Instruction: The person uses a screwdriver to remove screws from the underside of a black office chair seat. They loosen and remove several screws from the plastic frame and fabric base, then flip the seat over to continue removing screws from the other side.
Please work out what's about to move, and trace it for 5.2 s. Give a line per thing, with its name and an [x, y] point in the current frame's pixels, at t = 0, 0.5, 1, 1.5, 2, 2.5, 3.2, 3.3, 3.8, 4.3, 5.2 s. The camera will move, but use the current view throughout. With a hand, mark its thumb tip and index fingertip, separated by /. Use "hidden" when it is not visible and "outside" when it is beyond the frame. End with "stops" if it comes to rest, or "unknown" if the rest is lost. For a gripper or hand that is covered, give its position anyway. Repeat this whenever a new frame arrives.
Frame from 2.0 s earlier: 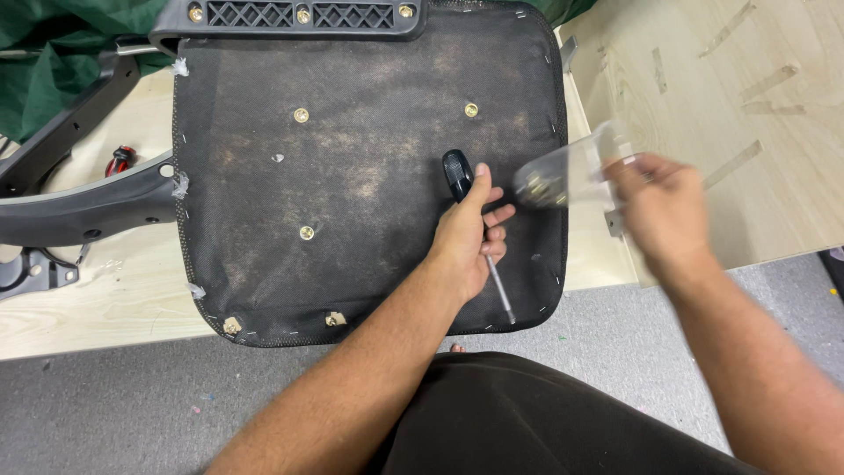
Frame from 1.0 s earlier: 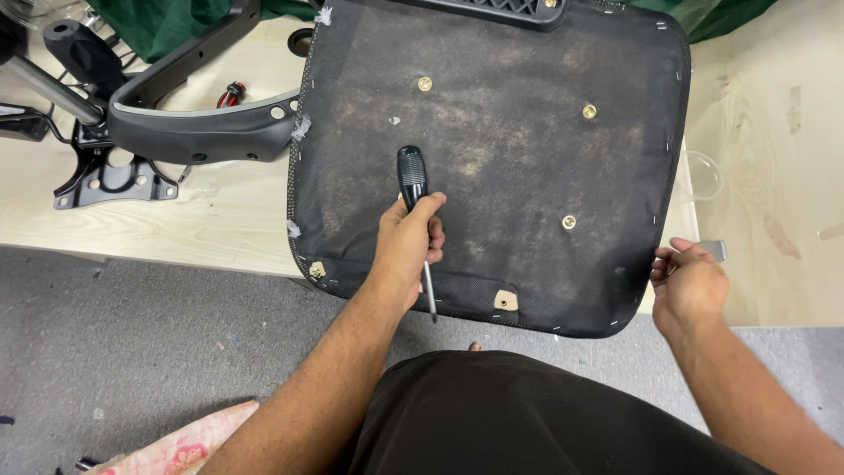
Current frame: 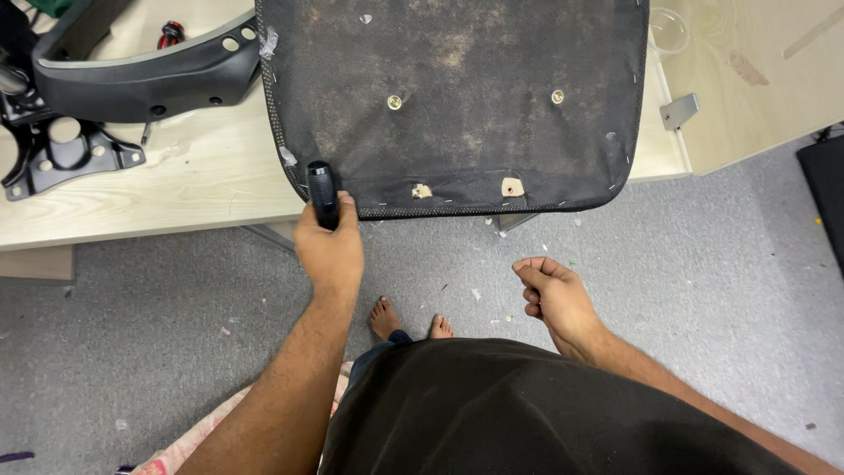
black-handled screwdriver: [323, 201] [380, 223] [376, 221] [412, 181] [527, 183] [484, 213] [457, 170] [459, 171] [440, 183] [456, 184] [431, 178]
small metal screw: [492, 218] [447, 204] [395, 189] hidden hidden hidden hidden hidden hidden hidden [418, 195]
small metal screw: hidden hidden hidden hidden [342, 163] [341, 156] [358, 164] [358, 165] [368, 175] [370, 178] hidden
left hand: [347, 201]/[347, 211] [405, 222]/[404, 214] [386, 175]/[402, 186] [428, 204]/[425, 199] [377, 144]/[364, 180] [374, 134]/[368, 171] [384, 157]/[375, 163] [384, 158]/[375, 165] [391, 169]/[384, 171] [393, 172]/[387, 173] [418, 200]/[422, 192]
right hand: [523, 272]/[518, 276] [473, 253]/[467, 234] [391, 204]/[396, 177] [397, 181]/[414, 133] [557, 130]/[587, 103] [507, 175]/[534, 144] [463, 175]/[498, 140] [462, 176]/[498, 139] [441, 193]/[465, 162] [461, 200]/[484, 161] [425, 197]/[439, 157]

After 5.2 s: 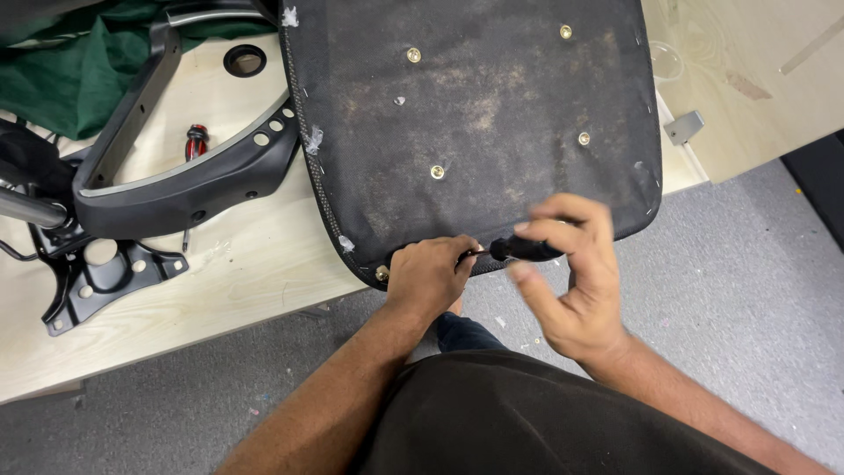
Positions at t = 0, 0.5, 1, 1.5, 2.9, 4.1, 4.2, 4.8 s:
black-handled screwdriver: [517, 248] [585, 190] [558, 188] [555, 187] [606, 161] stops
small metal screw: [472, 252] [472, 255] [474, 256] [474, 254] [491, 256] [479, 252] stops
left hand: [475, 257]/[474, 248] [475, 260]/[476, 253] [481, 260]/[473, 253] [481, 259]/[464, 256] [499, 253]/[486, 248] stops
right hand: [512, 265]/[525, 229] [556, 198]/[614, 139] [530, 207]/[558, 157] [536, 200]/[555, 152] [566, 177]/[561, 139] stops

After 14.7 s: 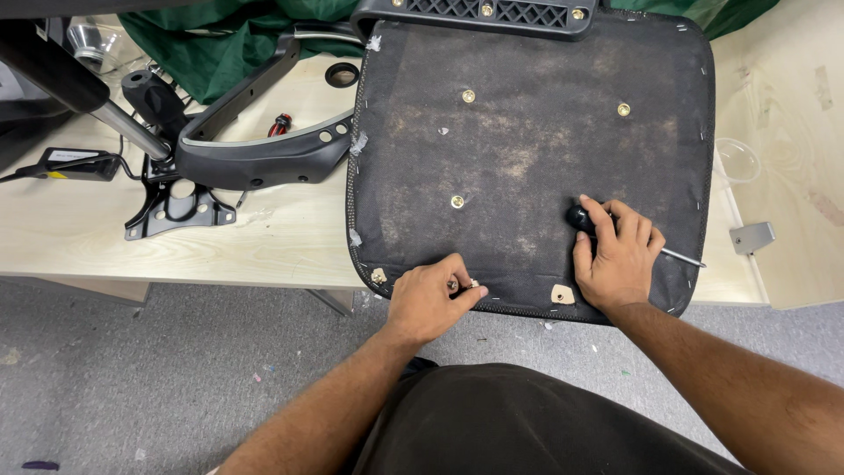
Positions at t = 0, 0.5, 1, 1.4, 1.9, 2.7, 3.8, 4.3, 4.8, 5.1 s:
left hand: [481, 293]/[464, 285] [484, 293]/[465, 287] [487, 280]/[464, 289] [497, 288]/[466, 290] [482, 288]/[463, 282] [479, 292]/[469, 284] [490, 280]/[464, 293] [480, 288]/[465, 276] [488, 282]/[465, 286] [492, 282]/[467, 297]

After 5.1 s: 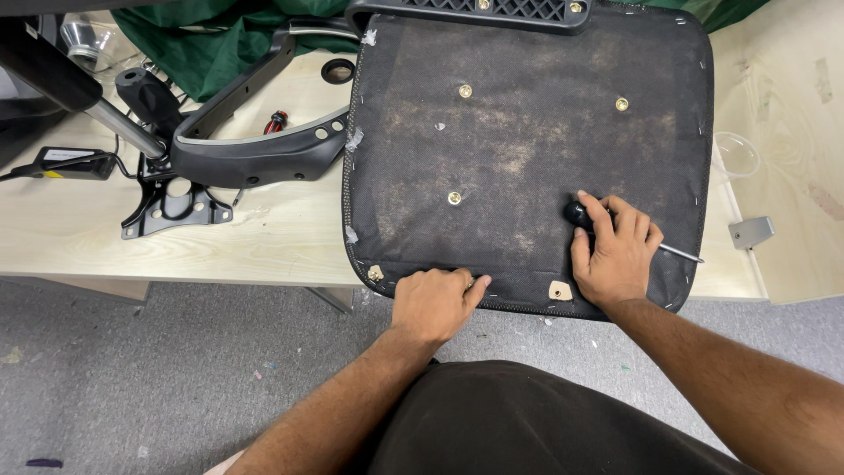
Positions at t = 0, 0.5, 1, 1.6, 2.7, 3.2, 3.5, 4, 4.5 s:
black-handled screwdriver: [622, 232] [622, 233] [621, 232] [624, 235] [487, 295] [452, 292] [435, 289] [407, 278] [417, 274]
left hand: [490, 280]/[465, 296] [493, 277]/[468, 277] [478, 288]/[470, 285] [482, 271]/[462, 282] [397, 260]/[419, 268] [369, 266]/[358, 278] [389, 272]/[372, 280] [402, 286]/[388, 287] [396, 274]/[389, 295]
right hand: [579, 235]/[582, 197] [579, 234]/[582, 197] [578, 234]/[581, 197] [580, 232]/[581, 197] [469, 282]/[473, 249] [441, 305]/[440, 259] [429, 307]/[435, 257] [411, 288]/[434, 242] [427, 287]/[455, 250]

